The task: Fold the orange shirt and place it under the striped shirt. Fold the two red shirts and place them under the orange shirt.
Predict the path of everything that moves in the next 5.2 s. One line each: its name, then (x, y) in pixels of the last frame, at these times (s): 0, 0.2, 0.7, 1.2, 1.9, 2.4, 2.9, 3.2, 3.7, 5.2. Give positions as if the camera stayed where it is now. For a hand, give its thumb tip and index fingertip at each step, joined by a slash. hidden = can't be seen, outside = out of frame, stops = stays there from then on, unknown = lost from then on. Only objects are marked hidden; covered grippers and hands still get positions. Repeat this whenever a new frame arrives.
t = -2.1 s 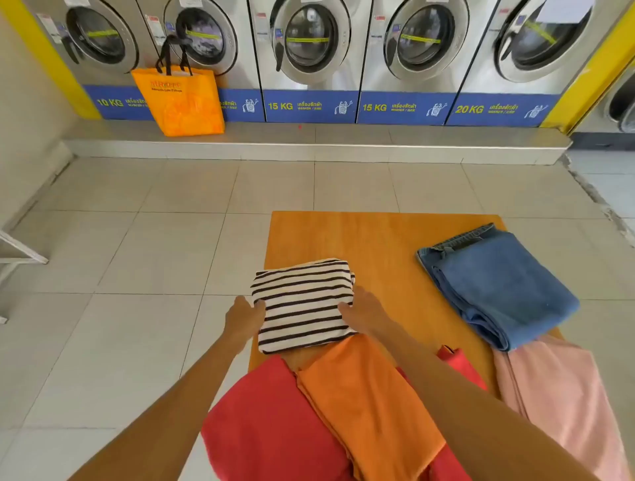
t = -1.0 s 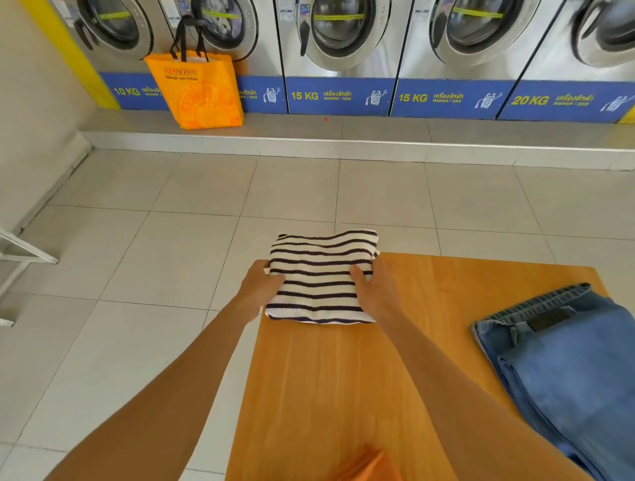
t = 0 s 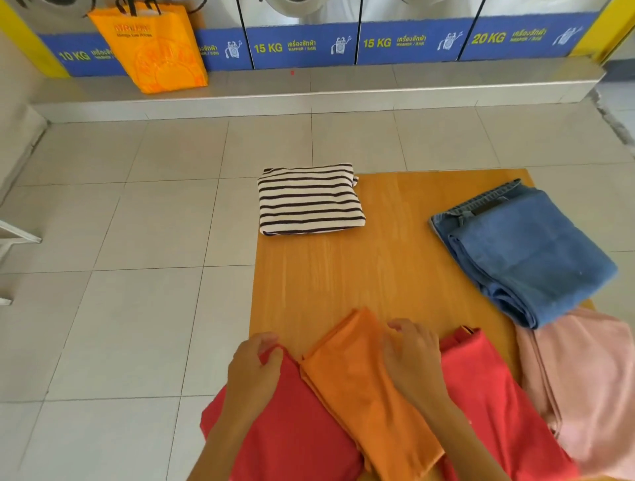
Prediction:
orange shirt: (365, 395) (365, 395) (379, 375) (372, 379) (308, 275) (311, 270) (307, 266) stops
red shirt: (286, 426) (286, 426) (286, 426) (286, 426) (286, 426) (286, 426) (293, 433) (295, 445) (307, 382) (306, 348)
red shirt: (491, 412) (491, 412) (491, 412) (491, 412) (491, 412) (491, 412) (491, 412) (491, 412) (491, 412) (474, 424)
left hand: (278, 348)/(279, 335) (265, 382)/(260, 358) (350, 357)/(329, 333) (364, 359)/(349, 351) (270, 262)/(256, 263) (265, 264)/(248, 261) (275, 381)/(251, 358) (270, 401)/(242, 402) (270, 369)/(261, 355) (433, 386)/(431, 363)
right hand: (385, 341)/(390, 327) (379, 388)/(383, 367) (438, 468)/(448, 467) (407, 429)/(424, 442) (354, 254)/(361, 268) (361, 254)/(365, 258) (361, 401)/(377, 424) outside/(332, 451) (343, 376)/(345, 364) outside

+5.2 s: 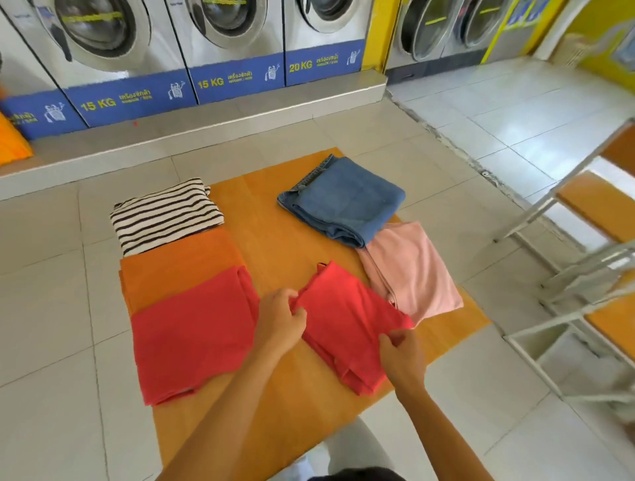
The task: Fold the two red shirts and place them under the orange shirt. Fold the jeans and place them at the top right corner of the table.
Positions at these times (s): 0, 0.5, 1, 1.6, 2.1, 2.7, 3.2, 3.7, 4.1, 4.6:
red shirt: (347, 325) (349, 330) (283, 371) (232, 431) (222, 433) (232, 427) (237, 428) (237, 428) hidden hidden
left hand: (301, 307)/(298, 293) (340, 303)/(307, 292) (240, 356)/(235, 355) (173, 438)/(171, 441) (163, 440)/(163, 439) (177, 432)/(179, 446) (180, 432)/(135, 423) (274, 298)/(278, 288) (316, 229)/(319, 227) (334, 185)/(310, 176)
right hand: (382, 340)/(386, 343) (373, 320)/(381, 326) (306, 339)/(307, 330) (248, 400)/(257, 379) (242, 394)/(244, 383) (260, 381)/(269, 379) (280, 370)/(283, 365) (317, 305)/(311, 302) (375, 225)/(372, 224) (373, 209)/(385, 201)

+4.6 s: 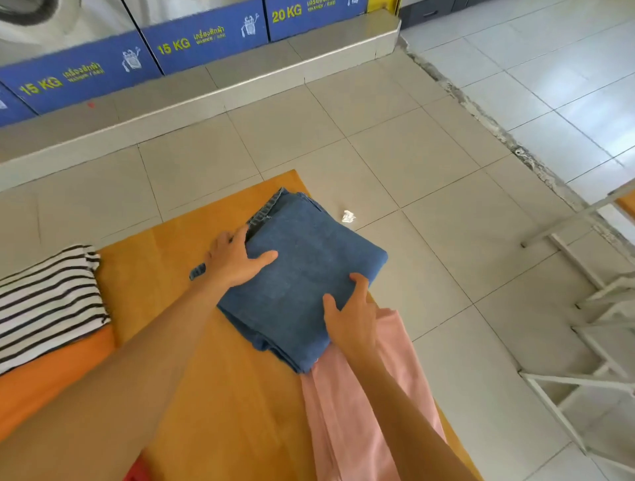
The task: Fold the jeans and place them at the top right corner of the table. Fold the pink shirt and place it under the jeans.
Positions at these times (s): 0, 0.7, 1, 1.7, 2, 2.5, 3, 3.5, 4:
blue jeans: (293, 278) (278, 290) (243, 285) (228, 293) (191, 285) (167, 270) (160, 270) stops
pink shirt: (362, 407) (362, 407) (362, 407) (362, 407) (362, 407) (362, 407) (362, 407) (362, 407) (333, 419)
left hand: (275, 251)/(246, 229) (250, 276)/(235, 278) (189, 251)/(180, 238) (182, 297)/(152, 296) (134, 271)/(98, 257) (113, 281)/(82, 277) (145, 320)/(106, 303) (341, 389)/(314, 350) (305, 391)/(321, 347)
right hand: (329, 295)/(349, 277) (310, 286)/(320, 258) (250, 329)/(255, 307) (260, 259)/(262, 231) (229, 251)/(233, 221) (203, 250)/(207, 221) (219, 281)/(220, 246) (365, 366)/(385, 330) (357, 432)/(366, 396)

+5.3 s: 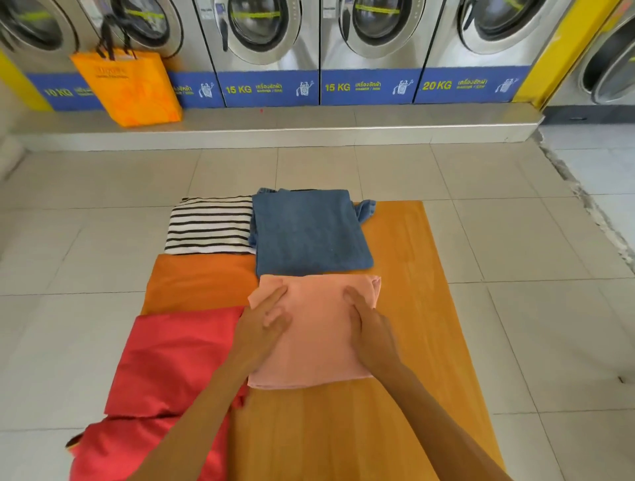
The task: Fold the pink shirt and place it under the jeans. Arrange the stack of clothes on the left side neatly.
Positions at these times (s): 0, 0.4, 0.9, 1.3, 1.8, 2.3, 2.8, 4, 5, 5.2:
orange shirt: (201, 284) (201, 284) (201, 284) (201, 284) (201, 284) (201, 284) (201, 284) (187, 279) (144, 233) (159, 203)
pink shirt: (315, 330) (310, 302) (311, 316) (312, 319) (315, 323) (320, 322) stops
left hand: (290, 312)/(286, 284) (283, 297)/(275, 269) (278, 307)/(273, 277) (281, 309)/(274, 282) (277, 338)/(272, 306) (217, 401)/(230, 375) (123, 409)/(128, 375) (152, 292)/(152, 275) (143, 234)/(134, 236) (153, 198)/(148, 201)
right hand: (352, 309)/(342, 290) (333, 281)/(344, 296) (343, 306)/(349, 279) unknown

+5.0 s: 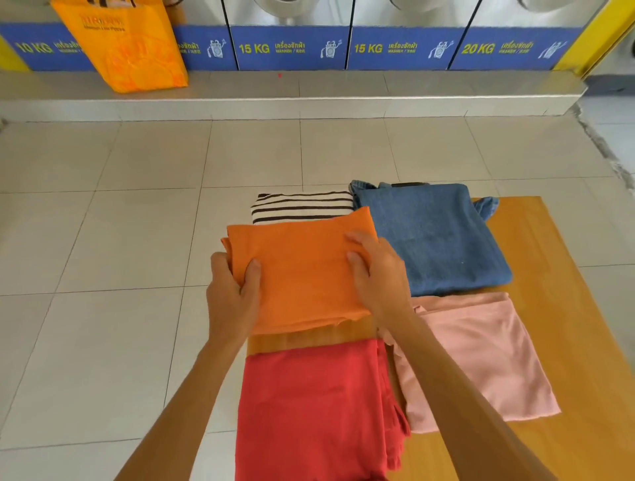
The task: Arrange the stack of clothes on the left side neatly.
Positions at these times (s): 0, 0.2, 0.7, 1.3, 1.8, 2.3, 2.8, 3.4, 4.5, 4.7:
orange shirt: (301, 273) (301, 224) (299, 220) (307, 253) stops
red shirt: (316, 412) (316, 412) (316, 412) (316, 412) (310, 419) (307, 391) (302, 209) (304, 220) (314, 256) (314, 256)
left hand: (256, 258)/(241, 260) (258, 206)/(246, 209) (255, 214)/(248, 221) (254, 330)/(245, 319) (263, 406)/(251, 420) (269, 357)/(232, 358) (267, 183)/(239, 190) (258, 243)/(239, 249) outside/(247, 456) (301, 480)/(252, 471)
right hand: (354, 251)/(350, 235) (350, 206)/(348, 192) (350, 213)/(355, 195) (375, 304)/(372, 290) (349, 403)/(385, 363) (371, 354)/(382, 321) (358, 180)/(355, 165) (363, 226)/(361, 206) outside/(395, 436) (376, 472)/(382, 427)

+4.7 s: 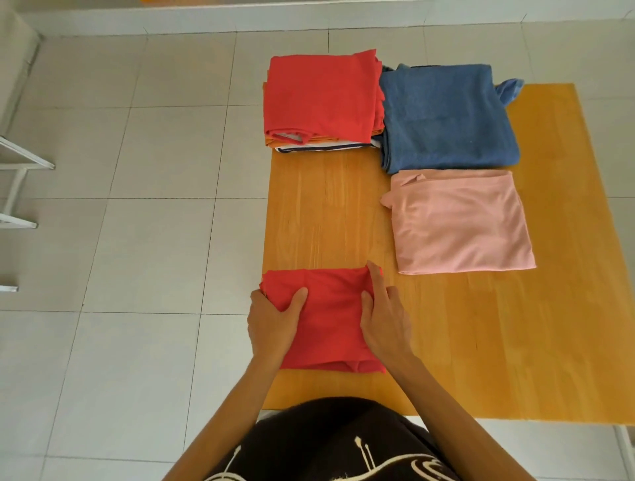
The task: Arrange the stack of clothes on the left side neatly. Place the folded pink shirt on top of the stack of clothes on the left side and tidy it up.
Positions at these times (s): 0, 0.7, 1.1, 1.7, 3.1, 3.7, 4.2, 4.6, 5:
red shirt: (323, 317) (320, 176) (317, 76) (313, 58) (265, 8) stops
pink shirt: (459, 221) (459, 221) (459, 221) (459, 221) (381, 240) (319, 49) (318, 79) (314, 86) (322, 82)
left hand: (305, 286)/(270, 288) (282, 131)/(270, 147) (285, 36)/(269, 50) (288, 81)/(265, 53) (353, 208)/(357, 190) (271, 11)/outside (266, 43)/(268, 1) (265, 41)/(260, 34) (253, 34)/(258, 28)
right hand: (366, 290)/(374, 261) (371, 138)/(368, 115) (362, 47)/(357, 34) (370, 82)/(376, 56) (425, 222)/(434, 199) (374, 17)/outside (365, 51)/(362, 43) (352, 55)/(357, 36) (269, 71)/(284, 37)

